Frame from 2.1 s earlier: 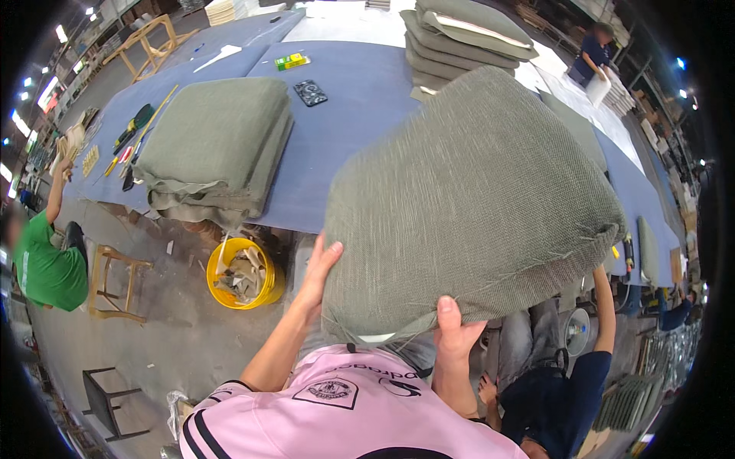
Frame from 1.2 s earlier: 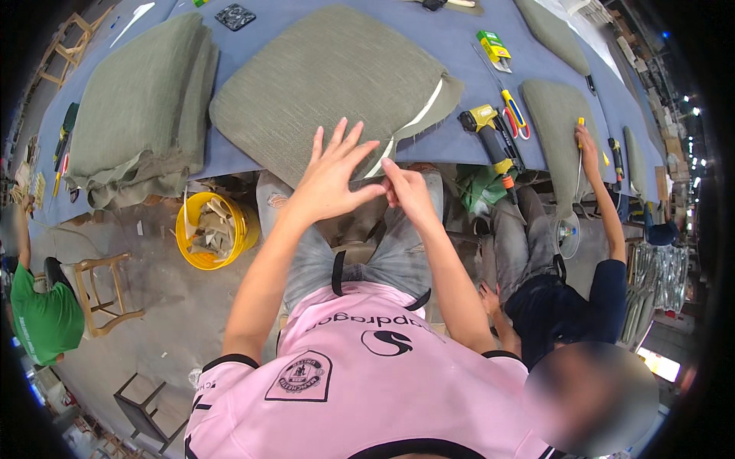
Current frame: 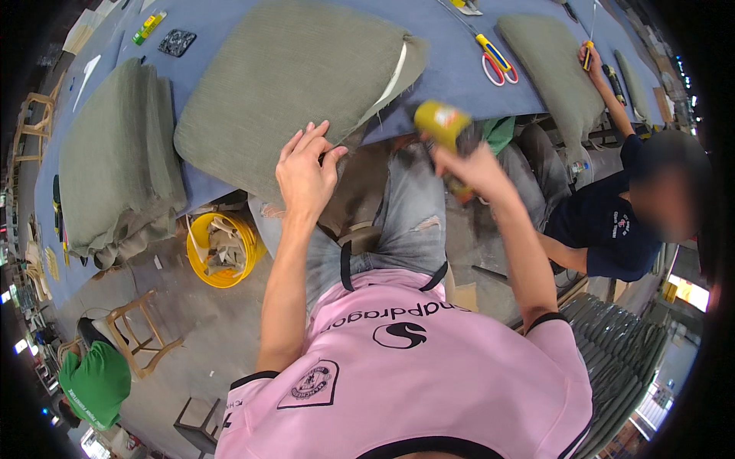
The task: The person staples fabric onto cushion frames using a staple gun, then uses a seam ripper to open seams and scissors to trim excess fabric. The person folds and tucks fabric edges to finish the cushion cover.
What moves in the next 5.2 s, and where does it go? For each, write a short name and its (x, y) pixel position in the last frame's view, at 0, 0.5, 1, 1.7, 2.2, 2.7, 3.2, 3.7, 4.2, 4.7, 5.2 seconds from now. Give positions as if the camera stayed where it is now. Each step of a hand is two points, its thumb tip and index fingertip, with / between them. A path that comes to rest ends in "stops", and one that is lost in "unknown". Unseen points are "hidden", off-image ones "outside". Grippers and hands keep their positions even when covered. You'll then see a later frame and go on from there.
grey-green fabric seat cushion: (296, 92) (295, 94) (284, 96) (286, 104) (298, 114) (287, 101) (277, 116) (289, 120) (290, 117) (294, 114) (302, 111)
yellow and black pneumatic staple gun: (448, 132) (383, 182) (428, 144) (460, 76) (460, 76) (460, 76) (460, 76) (441, 72) (414, 190) (405, 190) (448, 182)
left hand: (341, 149)/(328, 153) (338, 148)/(333, 151) (321, 176)/(308, 180) (285, 213)/(261, 197) (337, 155)/(333, 152) (393, 181)/(380, 151) (376, 155)/(367, 150) (361, 143)/(362, 142) (361, 146)/(363, 145) (366, 147)/(366, 146) (415, 145)/(405, 117)
right hand: (431, 154)/(429, 138) (380, 200)/(379, 176) (416, 162)/(420, 143) (400, 114)/(398, 140) (394, 168)/(391, 195) (389, 151)/(385, 168) (438, 105)/(443, 97) (444, 89)/(459, 66) (395, 208)/(403, 186) (393, 209)/(405, 181) (434, 198)/(445, 176)

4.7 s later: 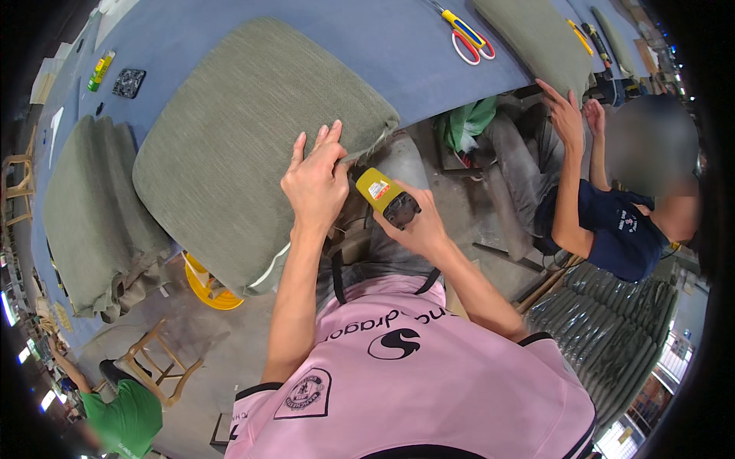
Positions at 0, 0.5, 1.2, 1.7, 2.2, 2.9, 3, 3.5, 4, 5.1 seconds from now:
yellow and black pneumatic staple gun: (386, 197) (431, 182) (415, 166) (416, 160) (411, 155) (407, 157) (411, 164) (403, 165) (402, 174) (421, 168)
left hand: (336, 159)/(336, 159) (389, 149)/(373, 120) (370, 108)/(364, 112) (371, 122)/(352, 123) (370, 117)/(353, 121) (367, 128)/(343, 133) (364, 137)/(340, 140) (361, 135)/(342, 139) (355, 143)/(333, 150) (361, 96)/(341, 99)
right hand: (377, 218)/(385, 187) (418, 201)/(427, 176) (407, 192)/(420, 149) (403, 185)/(408, 155) (402, 178)/(407, 156) (401, 180)/(405, 168) (400, 183)/(404, 169) (396, 183)/(400, 168) (394, 193)/(397, 176) (411, 189)/(418, 175)

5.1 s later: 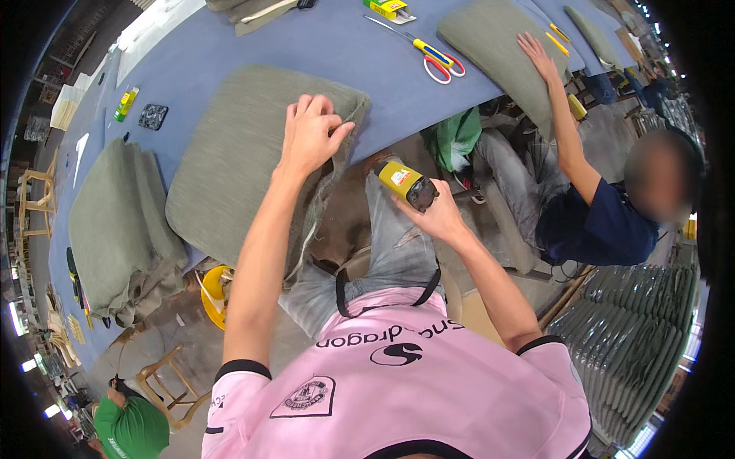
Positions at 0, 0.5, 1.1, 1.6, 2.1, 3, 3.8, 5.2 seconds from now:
yellow and black pneumatic staple gun: (404, 184) (410, 232) (324, 138) (282, 148) (281, 146) (249, 209) (267, 210) (258, 196)
silver strip of staples: hidden hidden hidden hidden outside (270, 153) (259, 153) hidden
left hand: (349, 126)/(333, 130) (406, 230)/(386, 192) (304, 202)/(304, 209) (281, 201)/(285, 222) (290, 181)/(300, 196) (276, 258)/(255, 261) (292, 279)/(264, 259) (270, 254)/(247, 243)
right hand: (398, 203)/(404, 191) (377, 242)/(388, 223) (390, 110)/(389, 97) (417, 19)/(421, 17) outside (256, 136)/(269, 139) (254, 130)/(262, 128) (253, 167)/(260, 147)

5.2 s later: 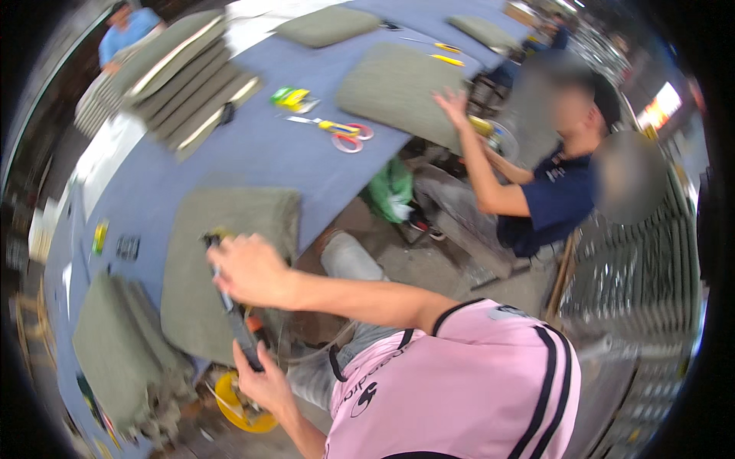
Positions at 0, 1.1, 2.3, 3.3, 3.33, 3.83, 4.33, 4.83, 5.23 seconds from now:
yellow and black pneumatic staple gun: (233, 301) (243, 303) (230, 263) (233, 230) (231, 232) (240, 239) (235, 229) (234, 220) (236, 255)
silver strip of staples: hidden (225, 288) (219, 251) hidden hidden hidden hidden hidden hidden
left hand: (259, 345)/(237, 342) (275, 342)/(248, 334) (266, 301)/(230, 292) (256, 245)/(221, 233) (258, 245)/(222, 232) (275, 225)/(229, 219) (268, 225)/(225, 221) (249, 246)/(217, 236) (243, 264)/(219, 254)
right hand: (221, 278)/(222, 260) (211, 269)/(197, 261) (220, 243)/(212, 225) (223, 215)/(223, 209) (223, 216)/(222, 208) (217, 278)/(211, 275) (206, 280)/(207, 278) (51, 333)/(44, 316) (253, 272)/(254, 275)

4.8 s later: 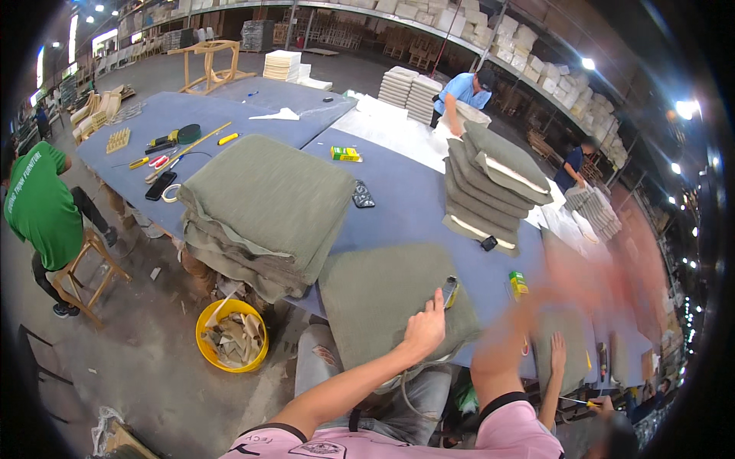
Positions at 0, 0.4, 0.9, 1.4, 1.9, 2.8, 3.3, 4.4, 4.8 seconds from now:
yellow and black pneumatic staple gun: (447, 298) (428, 312) (481, 411) (459, 370) (458, 362) (452, 370) stops
left hand: (432, 317)/(427, 289) (416, 318)/(410, 294) (458, 375)/(460, 367) (447, 339)/(442, 331) (444, 335)/(440, 332) (440, 334)/(436, 333) (440, 340)/(436, 335) (438, 338)/(436, 336) (433, 343)/(431, 338)
right hand: (507, 230)/(514, 224) (432, 332)/(427, 333) (485, 411)/(476, 400) (451, 376)/(458, 367) (451, 371)/(453, 365) (445, 375)/(450, 368) stops

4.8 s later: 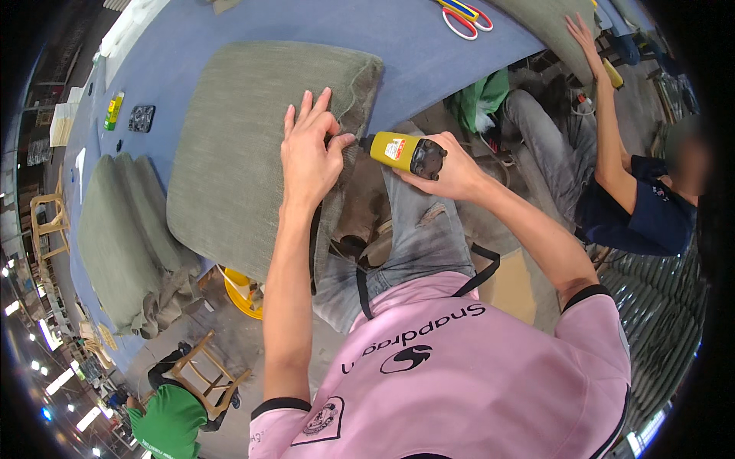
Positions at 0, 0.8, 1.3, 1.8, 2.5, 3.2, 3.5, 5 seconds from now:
yellow and black pneumatic staple gun: (404, 153) (407, 162) (393, 155) (397, 172) (395, 182) (386, 187) (415, 179) (399, 155)
left hand: (346, 138)/(331, 139) (343, 142)/(330, 143) (344, 135)/(332, 135) (342, 152)/(330, 153) (340, 165)/(322, 168) (337, 171)/(324, 174) (339, 131)/(324, 137) (339, 149)/(325, 156)
right hand: (403, 174)/(404, 155) (407, 179)/(410, 161) (395, 181)/(404, 168) (396, 194)/(397, 175) (392, 203)/(393, 187) (391, 207)/(391, 190) (408, 202)/(409, 186) (399, 178)/(388, 156)

